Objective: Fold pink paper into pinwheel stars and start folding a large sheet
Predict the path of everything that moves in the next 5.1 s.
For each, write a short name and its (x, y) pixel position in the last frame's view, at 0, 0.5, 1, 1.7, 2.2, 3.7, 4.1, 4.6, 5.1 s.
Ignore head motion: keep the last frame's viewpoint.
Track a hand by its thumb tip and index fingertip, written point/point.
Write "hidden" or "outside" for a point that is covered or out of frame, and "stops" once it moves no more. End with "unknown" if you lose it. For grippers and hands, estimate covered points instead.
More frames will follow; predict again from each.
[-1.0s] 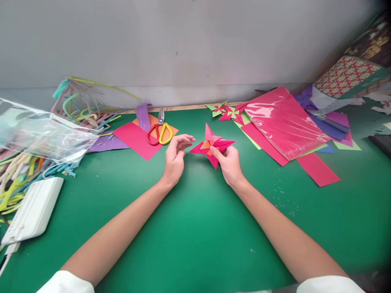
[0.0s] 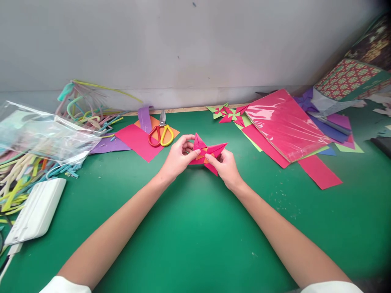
left hand: (203, 151)/(198, 140) (200, 153)/(198, 137) (201, 155)/(199, 138) (200, 154)/(195, 133) (202, 157)/(198, 134) (203, 159)/(204, 136) (202, 158)/(203, 137) (203, 156)/(201, 134) (201, 149)/(190, 130)
right hand: (204, 154)/(205, 152) (205, 155)/(203, 152) (206, 154)/(204, 152) (209, 153)/(221, 131) (208, 156)/(205, 146) (209, 159)/(202, 142) (209, 158)/(204, 143) (209, 158)/(203, 144) (205, 153)/(205, 150)

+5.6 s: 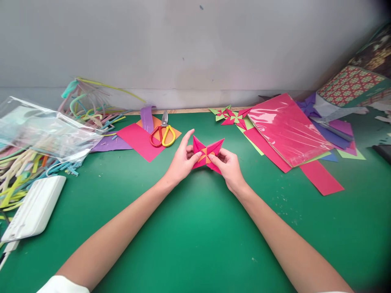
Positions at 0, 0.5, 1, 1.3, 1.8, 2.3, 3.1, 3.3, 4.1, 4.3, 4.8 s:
pink and orange paper pinwheel star: (206, 155) (207, 154) (206, 154) (206, 154) (205, 156) (210, 147) (211, 152) (213, 153) (212, 155) (213, 154) (215, 152)
left hand: (205, 152)/(194, 130) (205, 153)/(193, 131) (205, 152)/(194, 135) (204, 152)/(195, 137) (202, 151)/(196, 149) (205, 150)/(203, 156) (207, 154)/(204, 155) (206, 152)/(204, 157) (206, 154)/(205, 161) (206, 153)/(207, 160) (204, 152)/(207, 159)
right hand: (209, 154)/(208, 153) (209, 155)/(207, 151) (209, 155)/(207, 152) (208, 155)/(207, 153) (211, 154)/(213, 144) (223, 145)/(221, 140) (211, 153)/(209, 151) (210, 154)/(209, 154) (210, 153)/(210, 154) (213, 151)/(212, 152) (216, 150)/(214, 149)

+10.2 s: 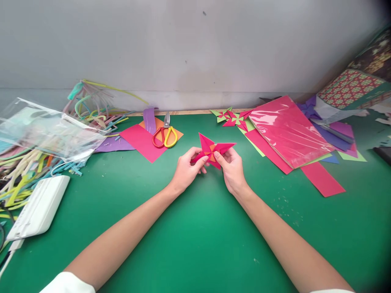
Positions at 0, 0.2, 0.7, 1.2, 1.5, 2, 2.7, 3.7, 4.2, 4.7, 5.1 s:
pink and orange paper pinwheel star: (212, 151) (206, 137) (213, 146) (210, 153) (210, 154) (211, 153) (207, 155) (210, 155) (209, 157) (211, 159) (212, 160)
left hand: (208, 156)/(206, 154) (197, 150)/(202, 143) (194, 153)/(196, 137) (208, 157)/(206, 150) (209, 158)/(207, 152) (206, 154)/(204, 159) (204, 153)/(203, 156) (209, 156)/(209, 158) (208, 154)/(208, 160) (209, 157)/(210, 164) (210, 157)/(211, 163)
right hand: (216, 152)/(217, 147) (225, 147)/(222, 142) (216, 152)/(218, 149) (212, 155)/(212, 150) (211, 156)/(211, 152) (213, 154)/(213, 151) (209, 158)/(208, 153) (211, 156)/(211, 151) (215, 153)/(212, 151) (217, 152)/(215, 151) (218, 151)/(217, 151)

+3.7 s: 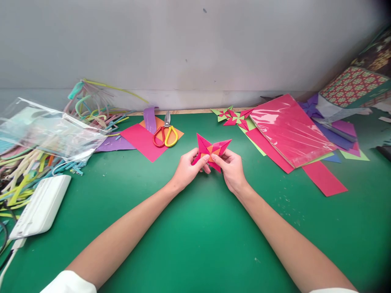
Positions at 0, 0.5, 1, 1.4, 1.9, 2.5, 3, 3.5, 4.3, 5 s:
pink and orange paper pinwheel star: (211, 154) (210, 156) (213, 158) (214, 159) (219, 148) (208, 153) (210, 159) (232, 122) (226, 119) (238, 113)
left hand: (209, 155)/(209, 157) (208, 154)/(209, 159) (210, 156)/(211, 163) (210, 157)/(211, 162) (186, 140)/(194, 138) (201, 149)/(196, 144) (202, 150)/(199, 152) (193, 145)/(193, 141) (196, 147)/(198, 146) (198, 149)/(200, 147)
right hand: (212, 155)/(212, 150) (216, 152)/(213, 150) (218, 151)/(216, 151) (218, 150)/(218, 151) (219, 156)/(214, 155) (220, 151)/(217, 140) (209, 160)/(206, 154) (229, 128)/(230, 131) (223, 131)/(226, 118) (261, 140)/(271, 126)

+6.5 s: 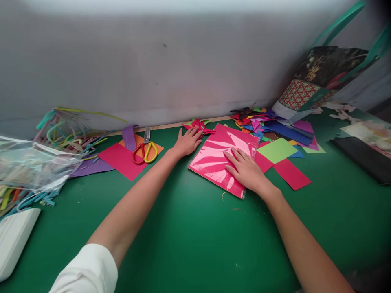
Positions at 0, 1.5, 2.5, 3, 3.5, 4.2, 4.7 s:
left hand: (202, 139)/(204, 131) (203, 182)/(208, 181) (213, 179)/(213, 175) (211, 174)/(208, 175) stops
right hand: (226, 165)/(225, 152) (220, 172)/(217, 154) (222, 170)/(217, 162) (220, 177)/(214, 164) (221, 181)/(213, 165) (227, 174)/(215, 164) (228, 174)/(215, 164)

